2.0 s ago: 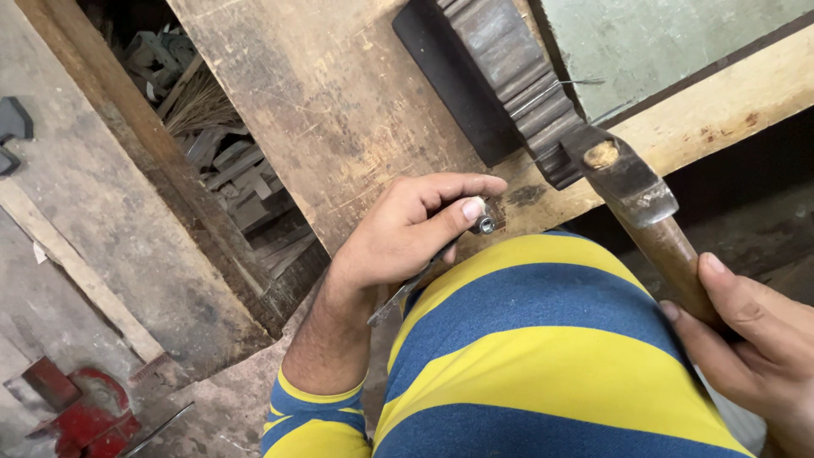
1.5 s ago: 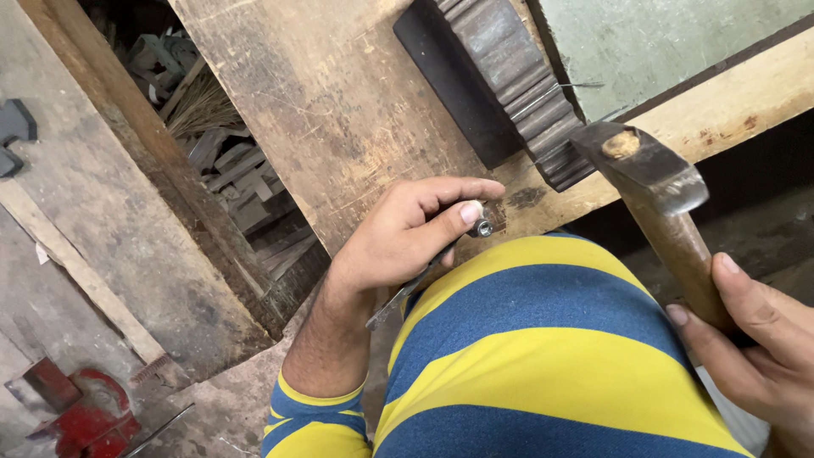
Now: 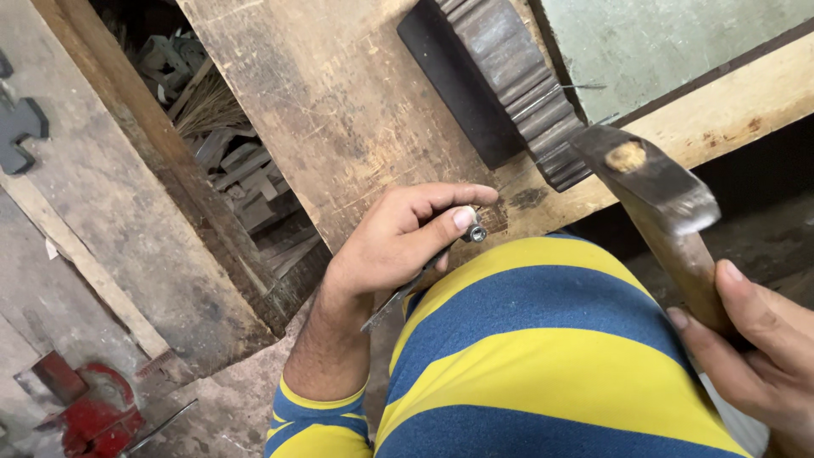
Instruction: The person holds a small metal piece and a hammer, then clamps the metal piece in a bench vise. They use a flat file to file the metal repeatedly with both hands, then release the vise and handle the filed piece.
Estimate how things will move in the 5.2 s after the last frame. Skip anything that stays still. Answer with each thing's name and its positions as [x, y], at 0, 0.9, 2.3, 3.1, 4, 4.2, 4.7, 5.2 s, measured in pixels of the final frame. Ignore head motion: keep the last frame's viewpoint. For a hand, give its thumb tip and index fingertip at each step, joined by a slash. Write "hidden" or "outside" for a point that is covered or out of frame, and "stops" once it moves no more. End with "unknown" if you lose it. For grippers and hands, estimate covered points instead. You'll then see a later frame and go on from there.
wooden-handled hammer: [668, 235] [685, 30] [646, 113] stops
small metal hand clamp with thin wire: [468, 233] [461, 213] [563, 264] [558, 271] [607, 331] [605, 328] [584, 298] [589, 316]
left hand: [471, 216]/[494, 198] [455, 209]/[466, 171] [556, 267]/[552, 235] [546, 251]/[567, 214] [552, 209]/[638, 233] [591, 202]/[611, 246] [580, 175]/[597, 211] [487, 160]/[703, 204]
right hand: [677, 316]/[718, 255] [731, 122]/[747, 63] [687, 128]/[697, 133] [724, 95]/[682, 92] unknown

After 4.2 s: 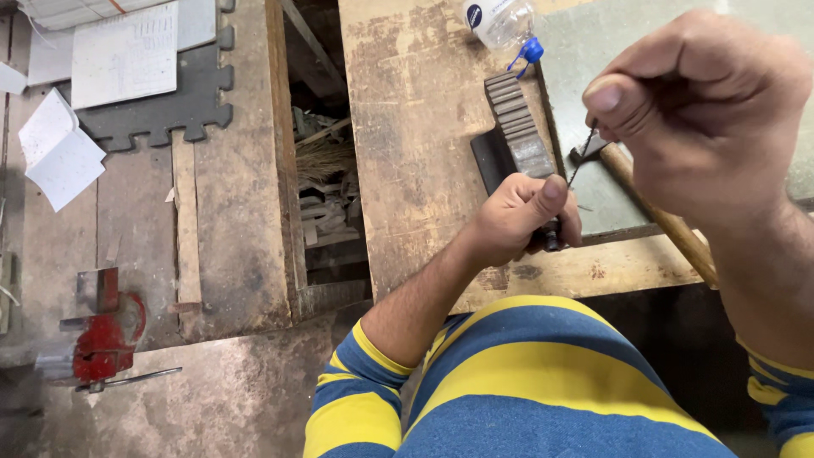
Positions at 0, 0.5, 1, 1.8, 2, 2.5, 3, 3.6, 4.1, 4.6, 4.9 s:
wooden-handled hammer: [632, 188] [632, 188] [632, 188] [632, 188] [632, 188] [632, 188] [632, 188] [594, 177] [564, 155] [548, 162] [550, 161]
small metal hand clamp with thin wire: [551, 233] [545, 234] [545, 236] [534, 234] [521, 237] [509, 243] [473, 250] [472, 247] stops
left hand: [556, 184]/[567, 242] [555, 188]/[566, 235] [517, 152]/[614, 224] [508, 166]/[575, 219] [515, 201]/[544, 229] [501, 213]/[521, 237] [465, 233]/[487, 241] [469, 238]/[485, 240] [470, 235]/[487, 236] stops
right hand: [592, 89]/[618, 97] [566, 101]/[596, 113] [580, 91]/[596, 105] [593, 98]/[601, 108] [587, 108]/[588, 119] [548, 169]/[547, 164] [634, 193]/[653, 175] [617, 245]/[612, 215] [597, 248]/[612, 193] [589, 251]/[590, 193] [583, 250]/[589, 194]

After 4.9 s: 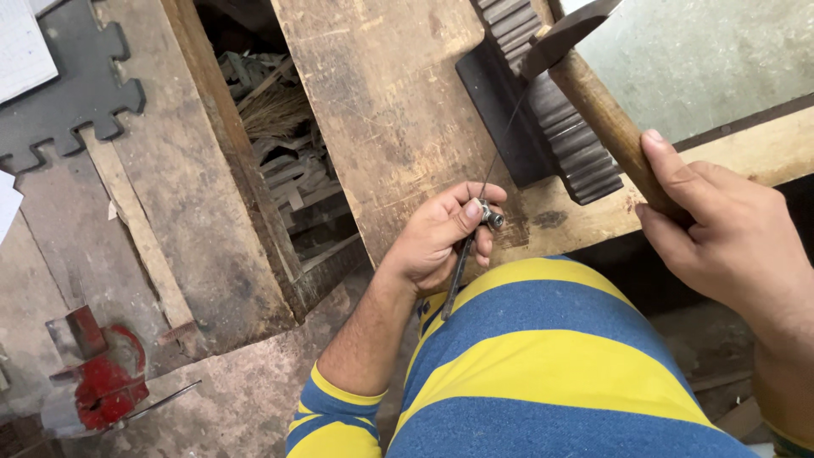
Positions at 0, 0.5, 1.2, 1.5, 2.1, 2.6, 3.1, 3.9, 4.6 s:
wooden-handled hammer: [598, 108] [661, 91] [647, 98] [647, 98] hidden hidden hidden hidden hidden
small metal hand clamp with thin wire: [485, 214] [483, 218] [448, 302] [384, 371] outside outside [39, 426] [84, 415] [87, 414]
left hand: [475, 204]/[497, 197] [473, 210]/[494, 201] [455, 303]/[452, 279] [392, 373]/[383, 352] outside outside outside [48, 429]/[47, 409] [39, 425]/[46, 420]
right hand: [636, 208]/[644, 134] [670, 199]/[704, 121] [683, 136]/[694, 99] [498, 316]/[483, 299] outside outside [41, 419]/[33, 423] [99, 407]/[100, 405] [110, 406]/[118, 397]

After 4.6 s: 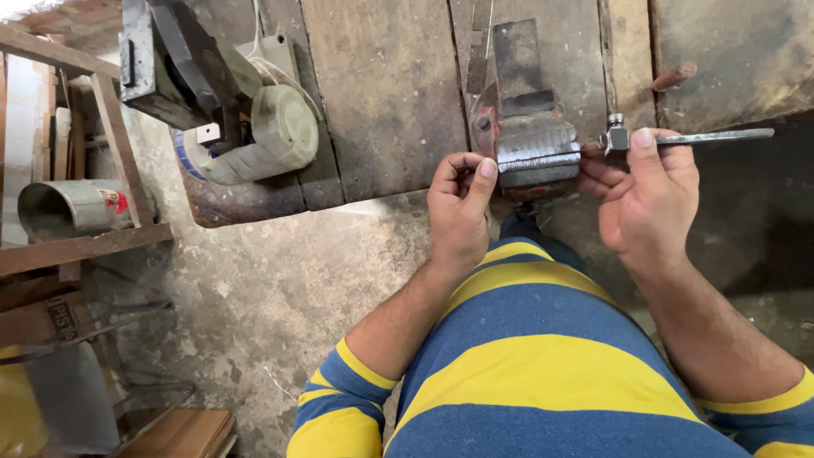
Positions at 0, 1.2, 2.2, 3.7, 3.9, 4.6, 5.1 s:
right hand: [647, 135]/[639, 132] [646, 138]/[643, 138] [643, 139]/[642, 141] [639, 137]/[633, 143] [640, 138]/[631, 141] [641, 137]/[630, 147] [641, 141]/[638, 141]

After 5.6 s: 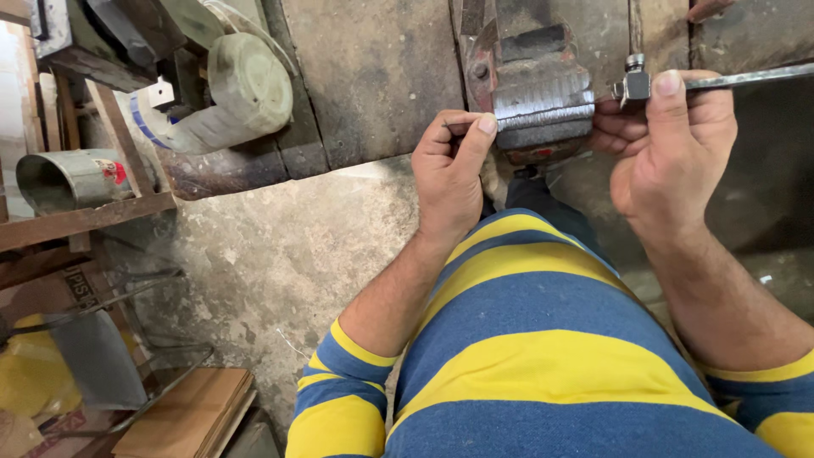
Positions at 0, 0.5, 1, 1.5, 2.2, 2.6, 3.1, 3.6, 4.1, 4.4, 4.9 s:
bench vise's metal handle bar: hidden hidden hidden hidden [555, 165] [506, 172] hidden hidden hidden [503, 179] [509, 178]
left hand: [486, 124]/[488, 124] [486, 126]/[486, 124] [486, 140]/[483, 120] [485, 143]/[484, 117] [581, 175]/[590, 152] [492, 182]/[499, 169] [491, 123]/[489, 127] [496, 118]/[489, 127] [489, 159]/[480, 137] [519, 182]/[497, 152] [535, 187]/[523, 155]

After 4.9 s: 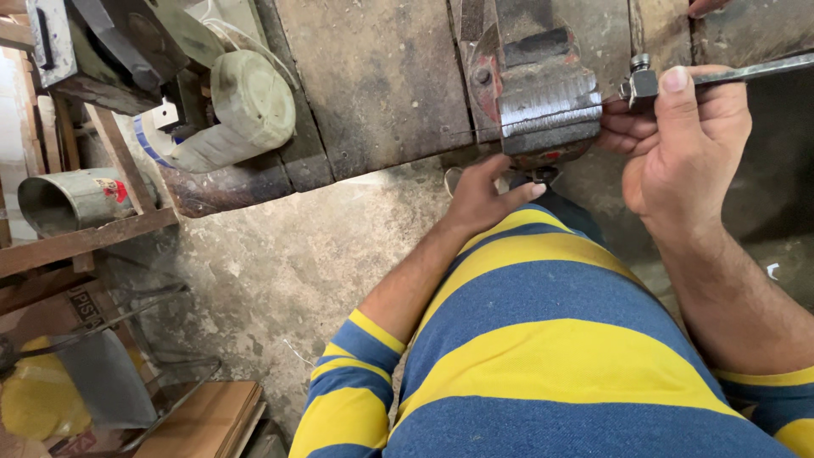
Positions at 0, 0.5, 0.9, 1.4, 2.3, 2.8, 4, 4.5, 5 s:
bench vise's metal handle bar: [515, 181] [518, 178] [511, 179] [511, 179] [506, 188] [500, 183] [478, 182] stops
small file with reddish wooden handle: [706, 6] [706, 6] [706, 6] [706, 6] [706, 6] [706, 6] [706, 6] outside outside
left hand: [542, 189]/[528, 157] [534, 196]/[515, 187] [523, 202]/[512, 179] [513, 179]/[504, 198] [517, 186]/[478, 202] [520, 182]/[501, 181] [470, 195]/[447, 186] [428, 235]/[405, 221] [428, 227]/[406, 215]
right hand: [678, 80]/[669, 80] [675, 81]/[670, 81] [675, 81]/[670, 84] [675, 79]/[671, 84] [667, 86]/[663, 81] [663, 88]/[653, 87] [691, 113]/[662, 124] [697, 2]/outside outside

